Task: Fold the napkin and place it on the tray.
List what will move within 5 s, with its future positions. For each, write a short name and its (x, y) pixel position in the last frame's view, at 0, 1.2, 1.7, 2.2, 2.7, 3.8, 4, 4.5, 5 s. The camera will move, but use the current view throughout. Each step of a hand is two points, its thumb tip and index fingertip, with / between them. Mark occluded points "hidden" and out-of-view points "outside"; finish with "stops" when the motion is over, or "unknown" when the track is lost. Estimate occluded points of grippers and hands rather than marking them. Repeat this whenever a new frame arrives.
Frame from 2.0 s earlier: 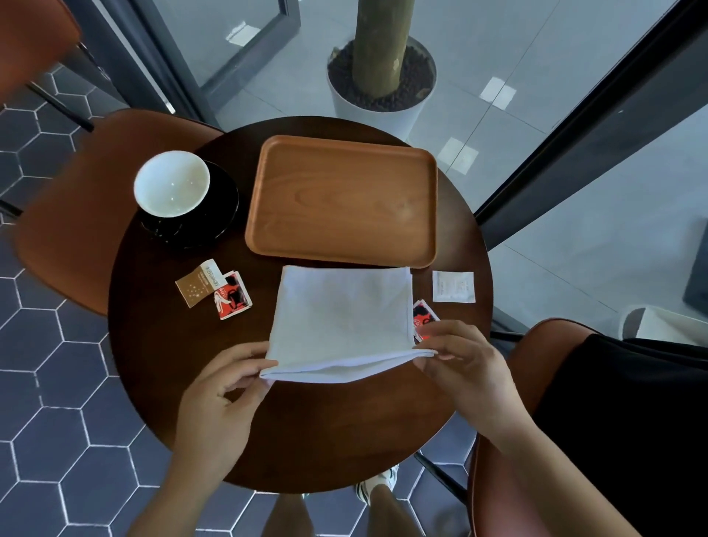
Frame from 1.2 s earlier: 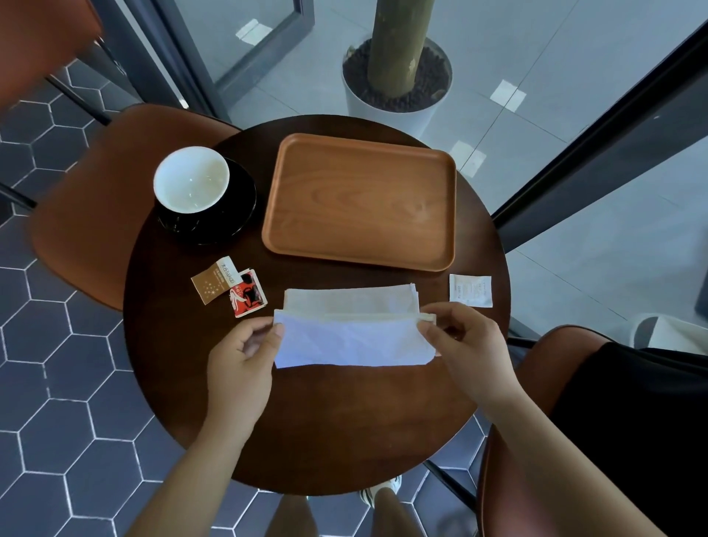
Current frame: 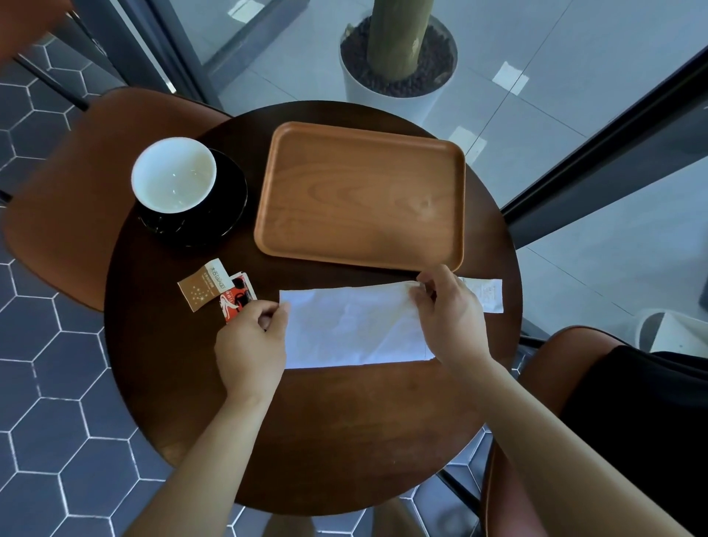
white cloth napkin: (354, 326) (348, 322) (360, 327) (353, 328) (357, 326) (355, 326) (374, 334) (398, 309) (404, 314)
left hand: (282, 301)/(281, 308) (338, 330)/(320, 284) (336, 328)/(319, 284) (302, 363)/(268, 335) (292, 338)/(290, 337) (317, 335)/(313, 336) (355, 336)/(354, 336) (435, 347)/(433, 343) (456, 356)/(442, 353)
right hand: (423, 286)/(424, 284) (348, 337)/(359, 292) (374, 336)/(402, 288) (368, 340)/(381, 294) (336, 322)/(349, 285) (367, 303)/(357, 308) (339, 287)/(353, 294) (425, 292)/(447, 310) (431, 293)/(435, 280)

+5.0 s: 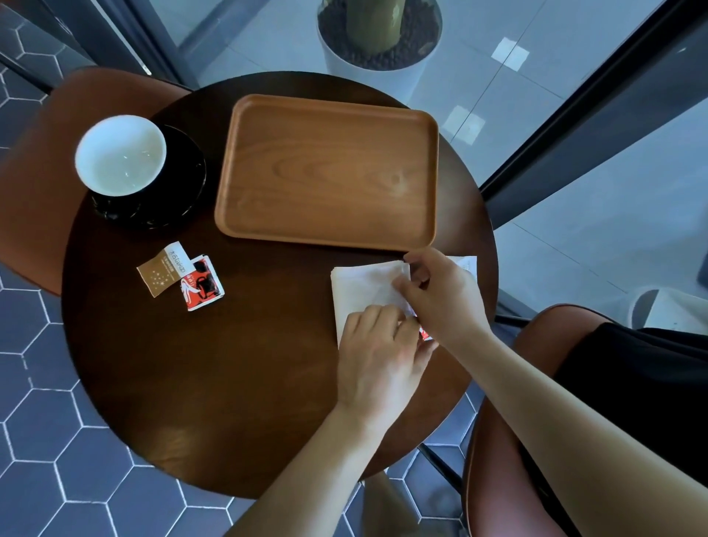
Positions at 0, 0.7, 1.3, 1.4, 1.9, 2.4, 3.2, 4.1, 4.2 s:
white cloth napkin: (372, 295) (380, 303) (371, 306) (371, 305) (383, 305) (370, 291) (340, 245) (289, 165) (289, 165)
left hand: (424, 336)/(410, 333) (394, 315)/(358, 265) (378, 330)/(338, 288) (374, 339)/(330, 300) (353, 333)/(358, 308) (341, 297)/(337, 262) (328, 280)/(291, 220) (265, 177)/(250, 137) (265, 194)/(259, 154)
right hand: (400, 272)/(405, 259) (402, 282)/(395, 253) (399, 278)/(396, 254) (398, 277)/(395, 254) (400, 280)/(393, 263) (405, 283)/(418, 279) (381, 262)/(390, 252) (311, 179)/(325, 173) (307, 188)/(326, 172)

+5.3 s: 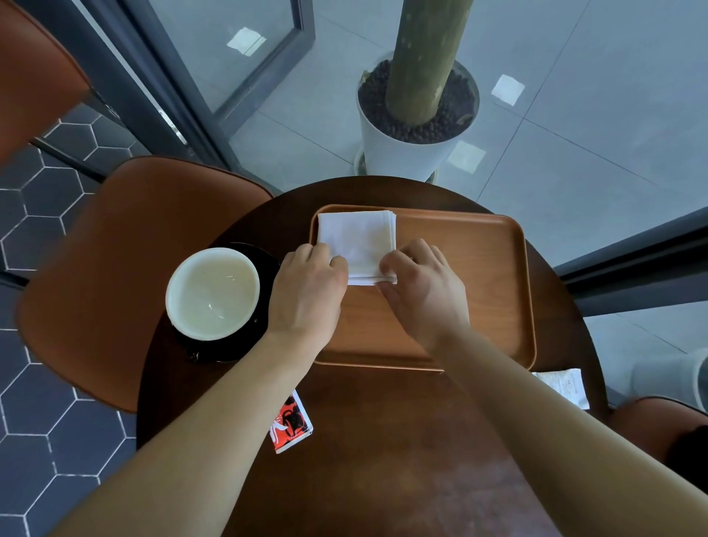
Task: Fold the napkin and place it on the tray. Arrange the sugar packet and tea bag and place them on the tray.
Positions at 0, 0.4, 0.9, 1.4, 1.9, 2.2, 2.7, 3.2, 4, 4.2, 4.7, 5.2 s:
brown and white sugar packet: (239, 394) (239, 394) (239, 394) (239, 394) (239, 394) (238, 390) (289, 400) (369, 406) (349, 404) (343, 402) (329, 414) (331, 420)
brown and white sugar packet: (564, 386) (564, 386) (564, 386) (564, 386) (564, 386) (561, 383) (488, 406) (441, 402) (451, 401) (457, 399) (435, 412) (378, 435)
red and black tea bag: (290, 423) (290, 423) (290, 423) (290, 423) (290, 423) (286, 417) (341, 441) (412, 456) (406, 458) stops
red and black tea bag: outside outside outside outside outside (556, 467) (500, 503) (455, 492) (438, 486) stops
left hand: (327, 274)/(332, 264) (323, 279)/(330, 269) (328, 285)/(331, 270) (351, 306)/(342, 272) (314, 406)/(309, 380) (282, 451)/(259, 411) (333, 470)/(307, 426) (401, 482)/(385, 431) (343, 441)/(336, 413) (340, 443)/(331, 421) (329, 466)/(321, 430) (322, 473)/(322, 438)
right hand: (384, 283)/(389, 271) (386, 284)/(389, 270) (385, 281)/(387, 265) (391, 295)/(391, 259) (468, 377)/(470, 355) (525, 430)/(537, 388) (483, 462)/(479, 414) (437, 452)/(439, 412) (467, 422)/(467, 386) (468, 426)/(473, 380) (448, 411)/(449, 414) (390, 445)/(391, 434)

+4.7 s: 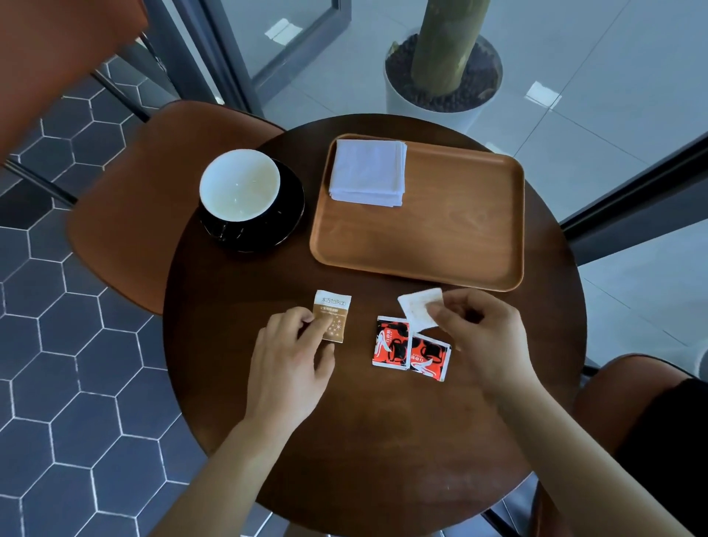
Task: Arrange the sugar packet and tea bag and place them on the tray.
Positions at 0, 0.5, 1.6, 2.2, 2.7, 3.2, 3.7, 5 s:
brown and white sugar packet: (423, 309) (369, 323) (326, 318) (325, 319) (357, 248) (343, 234) (338, 236) (337, 236)
left hand: (325, 354)/(321, 321) (318, 356)/(321, 325) (303, 326)/(296, 302) (303, 326)/(303, 301) (305, 304)/(291, 277) stops
right hand: (434, 302)/(434, 302) (380, 328)/(381, 313) (333, 318)/(347, 302) (337, 312)/(334, 315) (369, 245)/(366, 252) (355, 228)/(354, 236) (357, 229)/(354, 242) (389, 253)/(387, 262)

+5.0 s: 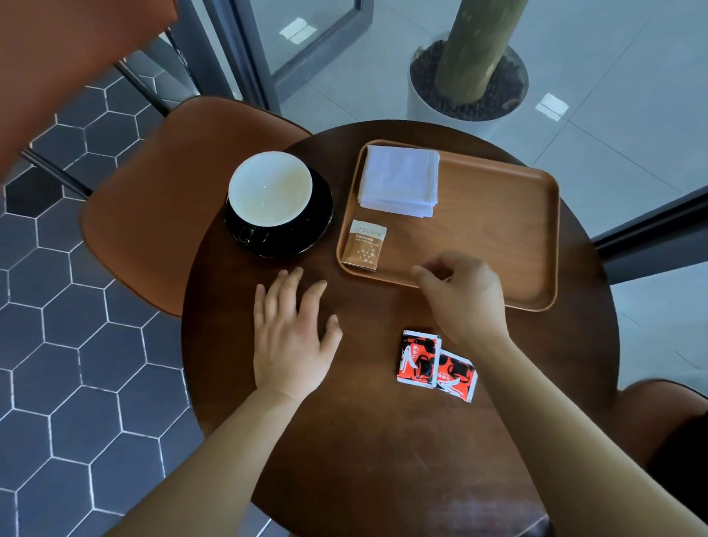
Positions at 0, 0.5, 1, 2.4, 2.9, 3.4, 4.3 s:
red and black tea bag: (419, 359) (446, 371) (428, 376) (439, 398) (432, 392) (443, 391) hidden
red and black tea bag: (456, 375) (461, 375) (468, 381) (448, 384) (431, 377) (433, 380) (428, 302)
left hand: (329, 314)/(315, 287) (429, 382)/(426, 323) (389, 384)/(388, 330) (404, 378)/(406, 339) (401, 377)/(387, 349) (415, 373)/(408, 356) (375, 304)/(367, 287)
right hand: (420, 267)/(418, 276) (447, 393)/(459, 355) (458, 382)/(479, 337) (453, 371)/(454, 352) (433, 370)/(445, 350) (432, 375)/(441, 356) (443, 300)/(442, 306)

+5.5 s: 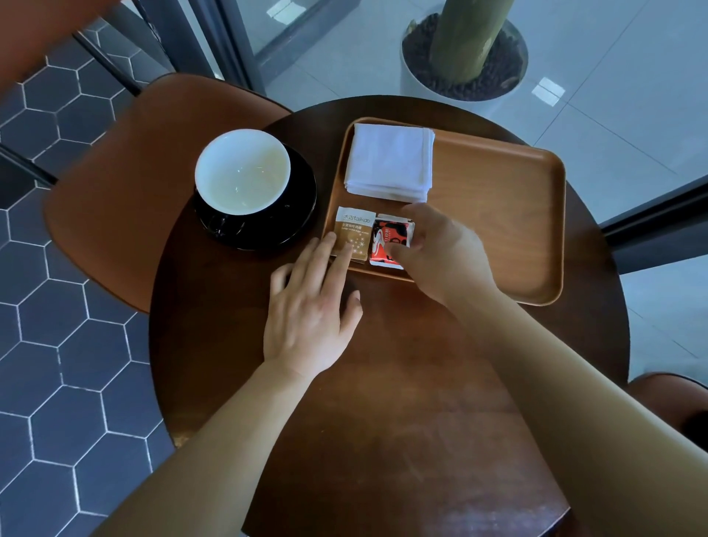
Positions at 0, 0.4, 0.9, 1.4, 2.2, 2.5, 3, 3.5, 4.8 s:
red and black tea bag: (391, 241) (386, 248) (386, 245) (380, 254) (386, 247) (388, 247) (387, 245) (387, 244) (387, 239)
right hand: (390, 239)/(403, 207) (386, 236)/(393, 214) (381, 239)/(392, 212) (367, 213)/(364, 191) (401, 239)/(406, 218) (392, 251)/(400, 221) (388, 261)/(393, 222) (385, 261)/(388, 221) (391, 251)/(384, 222)

